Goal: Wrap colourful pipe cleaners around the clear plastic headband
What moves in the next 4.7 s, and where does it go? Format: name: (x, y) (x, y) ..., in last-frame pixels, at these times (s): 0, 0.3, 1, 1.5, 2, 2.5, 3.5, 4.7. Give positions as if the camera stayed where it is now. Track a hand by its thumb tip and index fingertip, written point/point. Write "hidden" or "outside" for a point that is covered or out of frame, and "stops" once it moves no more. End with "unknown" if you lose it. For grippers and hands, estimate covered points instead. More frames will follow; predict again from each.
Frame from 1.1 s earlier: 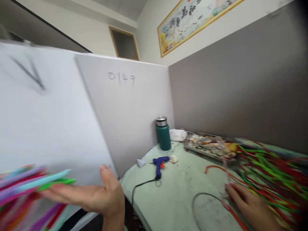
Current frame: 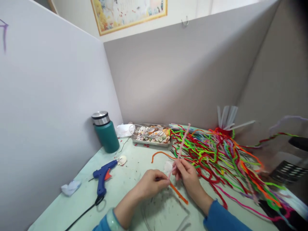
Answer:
clear headband with orange-wrapped end: (147, 221) (143, 217) (145, 213) hidden hidden hidden (142, 204) (152, 218)
pink pipe cleaner: (181, 149) (190, 151) (190, 152) (200, 176) hidden hidden (186, 157) (174, 152)
bunch of bare clear headbands: (154, 133) (154, 133) (154, 133) (145, 134) (149, 120) (140, 126) (220, 143) (223, 147)
left hand: (170, 182)/(169, 186) (168, 180)/(167, 186) (165, 175)/(162, 182) (157, 191)/(158, 193) unknown
right hand: (176, 161)/(174, 167) (168, 168)/(169, 173) (167, 172)/(168, 176) (152, 138)/(151, 138) (152, 120)/(155, 122) (131, 131)/(133, 131) (214, 140)/(214, 138) (160, 170)/(161, 173)

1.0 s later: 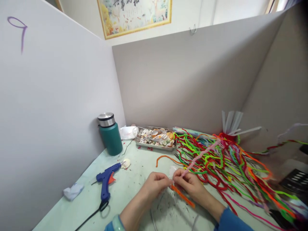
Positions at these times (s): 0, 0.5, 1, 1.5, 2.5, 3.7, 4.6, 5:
clear headband with orange-wrapped end: (154, 221) hidden hidden hidden (151, 211) (161, 227) (164, 219) (162, 219)
pink pipe cleaner: (198, 157) (213, 184) hidden hidden (195, 163) (182, 157) (192, 156) (191, 157)
bunch of bare clear headbands: (156, 137) (150, 137) (153, 124) (144, 130) (229, 150) (233, 154) stops
left hand: (173, 182)/(170, 188) (166, 198)/(167, 201) unknown
right hand: (175, 178)/(176, 182) (157, 141)/(156, 142) (157, 123)/(160, 126) (136, 134)/(138, 134) (223, 146)/(222, 144) (167, 175)/(168, 179) (170, 173)/(171, 172) (170, 173)/(171, 172)

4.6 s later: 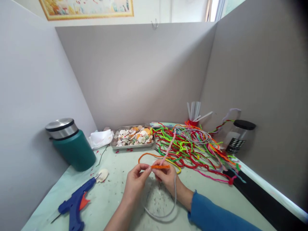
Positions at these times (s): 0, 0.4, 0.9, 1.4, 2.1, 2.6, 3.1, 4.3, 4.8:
clear headband with orange-wrapped end: (154, 216) (152, 217) (152, 221) (152, 230) (152, 220) (152, 226) (155, 222) (154, 224) (149, 227)
pink pipe cleaner: (170, 146) (169, 148) (174, 147) (177, 147) (164, 145) (171, 149) (121, 160) (138, 141) (145, 142)
left hand: (153, 166)/(150, 168) (151, 169)/(149, 170) (155, 173)/(154, 172) (159, 177)/(159, 177) (150, 169)/(150, 167) (151, 170)/(149, 170) (148, 168)/(146, 172) (149, 167)/(149, 175) (150, 168)/(147, 177)
right hand: (153, 168)/(154, 167) (153, 169)/(154, 167) (156, 163)/(157, 167) (155, 165)/(157, 169) (153, 169)/(152, 172) (150, 176)/(149, 176) (151, 173)/(151, 173) (150, 173)/(152, 173) (150, 176)/(150, 176)

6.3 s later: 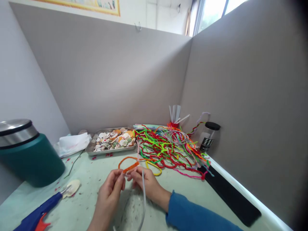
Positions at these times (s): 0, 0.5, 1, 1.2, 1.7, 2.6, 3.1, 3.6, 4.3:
clear headband with orange-wrapped end: (143, 215) (124, 230) (127, 227) (126, 228) (125, 230) (129, 230) outside (122, 226) outside
pink pipe cleaner: (138, 154) (147, 156) (146, 153) (146, 151) (146, 157) (145, 151) (145, 152) (145, 151) (140, 170)
right hand: (132, 172)/(129, 179) (131, 175)/(130, 180) (130, 175)/(130, 178) (130, 175)/(131, 180) (130, 176)/(131, 181) (129, 177)/(129, 176) (129, 177)/(129, 180) (130, 181)/(131, 180) (132, 176)/(132, 171)

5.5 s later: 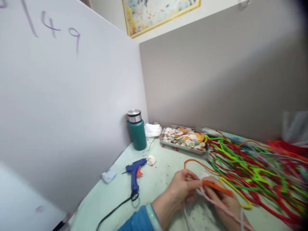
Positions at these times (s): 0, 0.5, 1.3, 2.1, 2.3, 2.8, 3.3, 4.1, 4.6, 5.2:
clear headband with orange-wrapped end: (188, 221) (187, 223) outside outside outside outside outside outside (195, 217) (195, 217)
pink pipe cleaner: (224, 209) (223, 210) (248, 221) (246, 217) (247, 219) (246, 220) (250, 228) (249, 230) (236, 202) (238, 189)
left hand: (206, 183)/(197, 180) (205, 184)/(197, 181) (206, 180)/(200, 181) (206, 180)/(200, 179) (204, 179)/(199, 180) (205, 179)/(200, 180) (205, 179)/(200, 180) (204, 179)/(198, 180) (193, 171)/(189, 169) (194, 172)/(191, 170)
right hand: (202, 185)/(200, 184) (203, 187)/(200, 185) (205, 182)/(204, 184) (204, 182)/(204, 183) (203, 182)/(203, 183) (204, 182)/(199, 183) (204, 183)/(200, 184) (204, 184)/(201, 183) (208, 183)/(203, 178) (214, 178)/(207, 174)

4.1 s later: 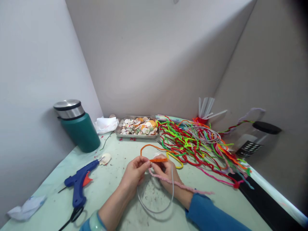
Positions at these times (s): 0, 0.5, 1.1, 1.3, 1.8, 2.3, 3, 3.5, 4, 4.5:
clear headband with orange-wrapped end: (149, 210) (145, 198) (146, 197) (145, 199) (146, 216) (148, 219) (147, 215) (149, 215) (149, 213) (149, 212)
pink pipe cleaner: (180, 185) (172, 170) (174, 159) (176, 159) (181, 150) (187, 149) (188, 157) (174, 196) (154, 194) (160, 196)
left hand: (152, 160)/(149, 163) (144, 157)/(142, 156) (145, 157)/(144, 156) (146, 158)/(145, 157) (154, 166)/(154, 167) (155, 167)/(156, 171) (152, 164)/(151, 167) (148, 170)/(150, 171) (150, 166)/(151, 167) (149, 168)/(150, 169)
right hand: (153, 164)/(151, 164) (155, 163)/(152, 160) (159, 157)/(155, 155) (159, 157)/(157, 156) (163, 154)/(160, 155) (158, 157)/(157, 158) (154, 166)/(150, 166) (155, 166)/(154, 167) stops

